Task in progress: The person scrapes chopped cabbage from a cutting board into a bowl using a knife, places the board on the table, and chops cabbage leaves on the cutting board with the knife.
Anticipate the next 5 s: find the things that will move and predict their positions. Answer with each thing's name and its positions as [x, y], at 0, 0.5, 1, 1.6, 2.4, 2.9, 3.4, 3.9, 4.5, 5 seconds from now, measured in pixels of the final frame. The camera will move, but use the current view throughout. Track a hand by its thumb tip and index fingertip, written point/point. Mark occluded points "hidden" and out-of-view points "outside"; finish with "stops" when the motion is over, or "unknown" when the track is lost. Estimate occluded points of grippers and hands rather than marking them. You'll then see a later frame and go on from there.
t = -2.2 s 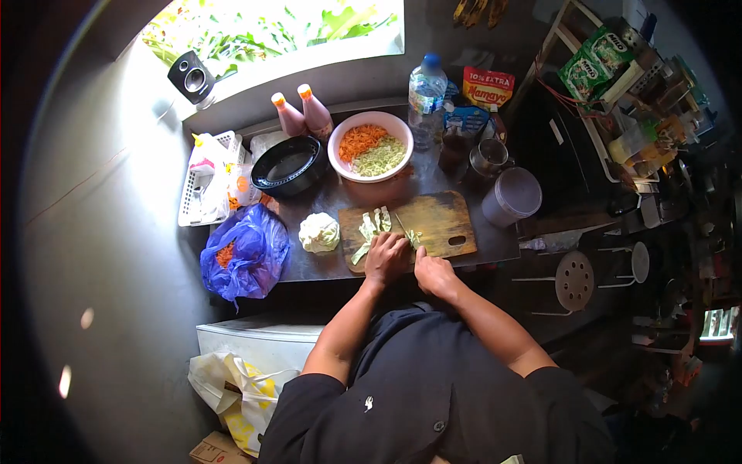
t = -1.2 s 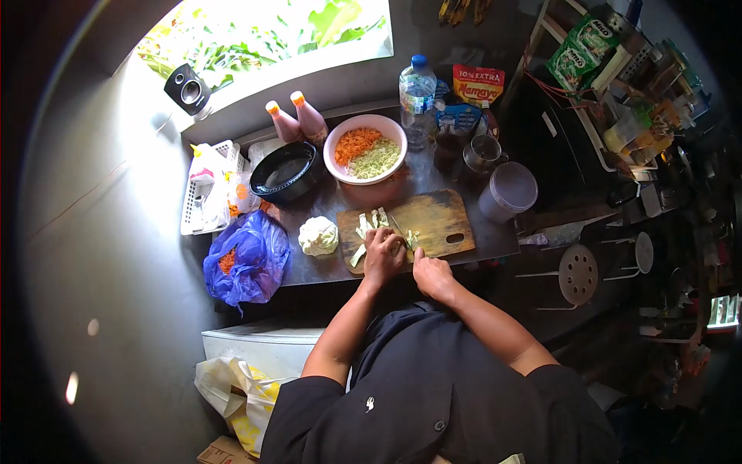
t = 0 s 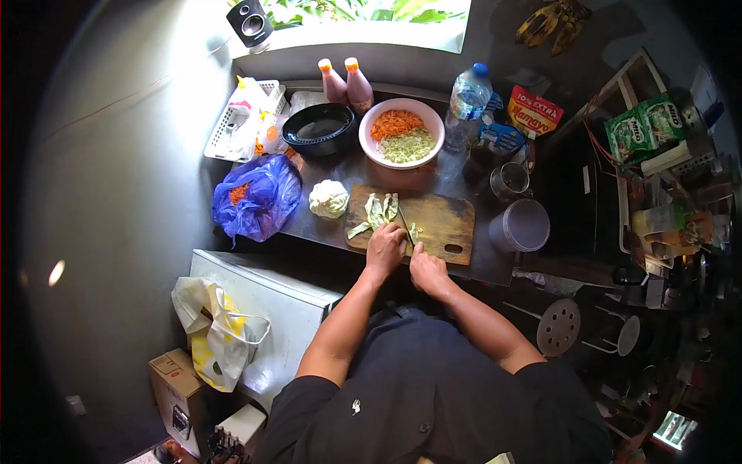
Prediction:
kitchen knife: [406, 226] [407, 232] [411, 227] [440, 233] [434, 224] [429, 232] [429, 225] [428, 228] [426, 222] [426, 228]
bunch of cabbage pieces: [412, 232] [411, 232] [411, 231] [426, 228] [446, 224] stops
bunch of cabbage strips: [390, 208] [390, 208] [390, 208] [385, 208] [422, 227] [424, 234] [425, 235] stops
left hand: [403, 236]/[403, 233] [402, 232]/[400, 230] [398, 238]/[395, 228] [394, 231]/[393, 218] [416, 238]/[417, 227] [421, 234]/[423, 230] stops
right hand: [418, 264]/[422, 250] [418, 268]/[419, 256] [421, 264]/[426, 250] [441, 268]/[453, 250] [434, 255]/[444, 249] [430, 270]/[437, 256] [431, 265]/[438, 254] stops

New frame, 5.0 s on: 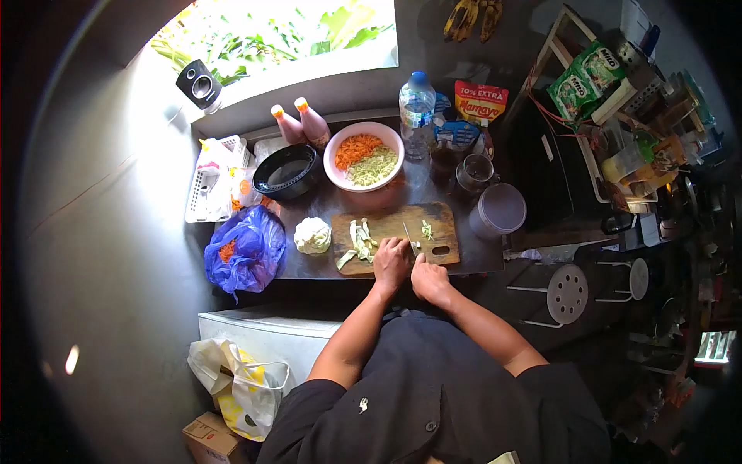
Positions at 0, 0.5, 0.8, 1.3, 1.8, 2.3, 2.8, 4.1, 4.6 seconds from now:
kitchen knife: [409, 239] [406, 235] [405, 235] [406, 241] [402, 233] [402, 239] [396, 234] stops
right hand: [421, 271]/[424, 259] [421, 269]/[424, 257] [419, 270]/[422, 257] [419, 270]/[421, 259] [416, 263]/[420, 254] [416, 271]/[419, 258] [415, 261]/[418, 256] [411, 263]/[414, 258] [405, 256]/[411, 256]

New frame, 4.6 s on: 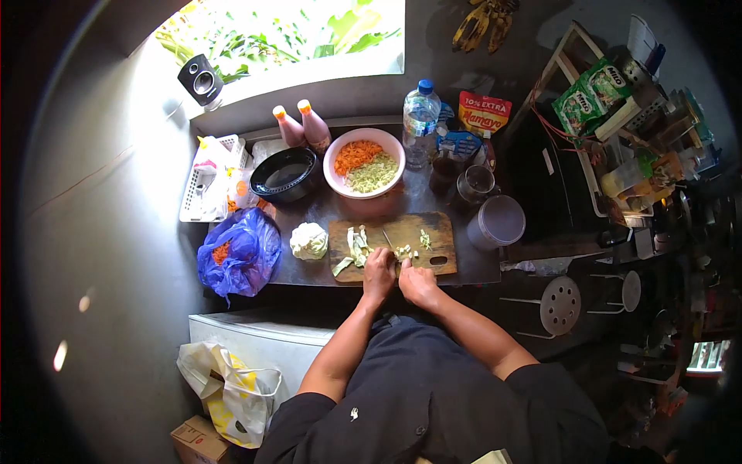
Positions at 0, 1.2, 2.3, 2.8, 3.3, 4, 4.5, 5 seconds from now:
right hand: [403, 265]/[408, 266] [406, 286]/[408, 274] [400, 286]/[405, 276] [399, 280]/[403, 265] [395, 282]/[401, 270] stops

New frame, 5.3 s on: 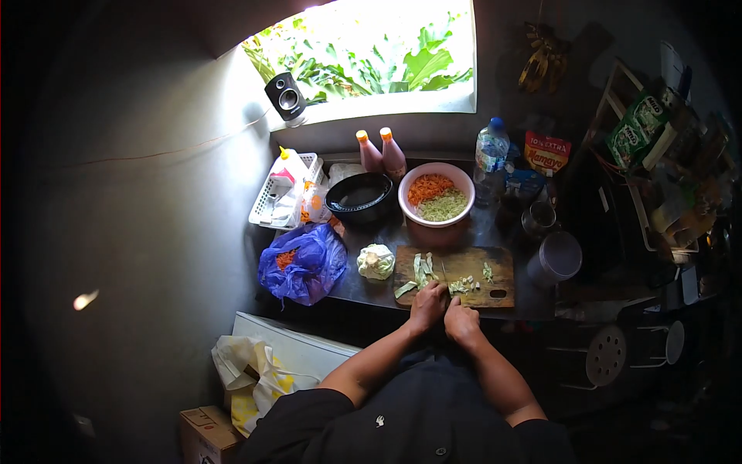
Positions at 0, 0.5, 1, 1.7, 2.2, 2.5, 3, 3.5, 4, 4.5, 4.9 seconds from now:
kitchen knife: [446, 280] [445, 278] [445, 277] [469, 279] [462, 286] [476, 279] [469, 281] [456, 276] stops
bunch of cabbage strips: [460, 287] [460, 286] [460, 285] [476, 279] [479, 279] [483, 276] hidden hidden hidden hidden hidden
bunch of cabbage strips: [427, 267] [427, 267] [427, 267] [428, 265] [431, 278] [441, 280] [449, 285] [451, 286] stops
left hand: [446, 291]/[446, 288] [448, 291]/[446, 288] [445, 290]/[446, 286] [436, 280]/[435, 268] [431, 285]/[428, 284] [435, 288]/[435, 284] [452, 286]/[451, 283] stops
right hand: [450, 313]/[456, 302] [451, 313]/[457, 302] [452, 313]/[457, 304] [479, 314]/[483, 301] [476, 319]/[479, 304] [478, 309]/[488, 303] [469, 303]/[480, 304] [459, 304]/[468, 295] [461, 310]/[467, 299] [456, 314]/[463, 304] [456, 311]/[463, 303]

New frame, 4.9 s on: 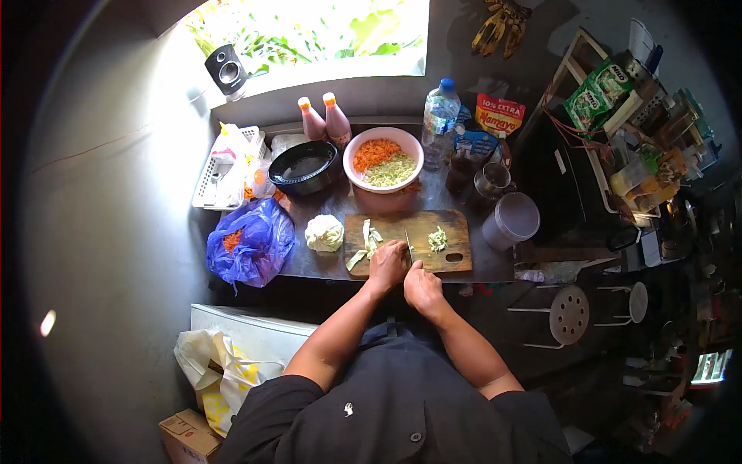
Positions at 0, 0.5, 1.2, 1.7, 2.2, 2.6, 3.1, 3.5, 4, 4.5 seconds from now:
left hand: [409, 250]/[405, 248] [406, 250]/[406, 248] [406, 250]/[406, 246] [407, 251]/[404, 248] [404, 258]/[404, 254] [402, 259]/[403, 255] [401, 260]/[400, 258] stops

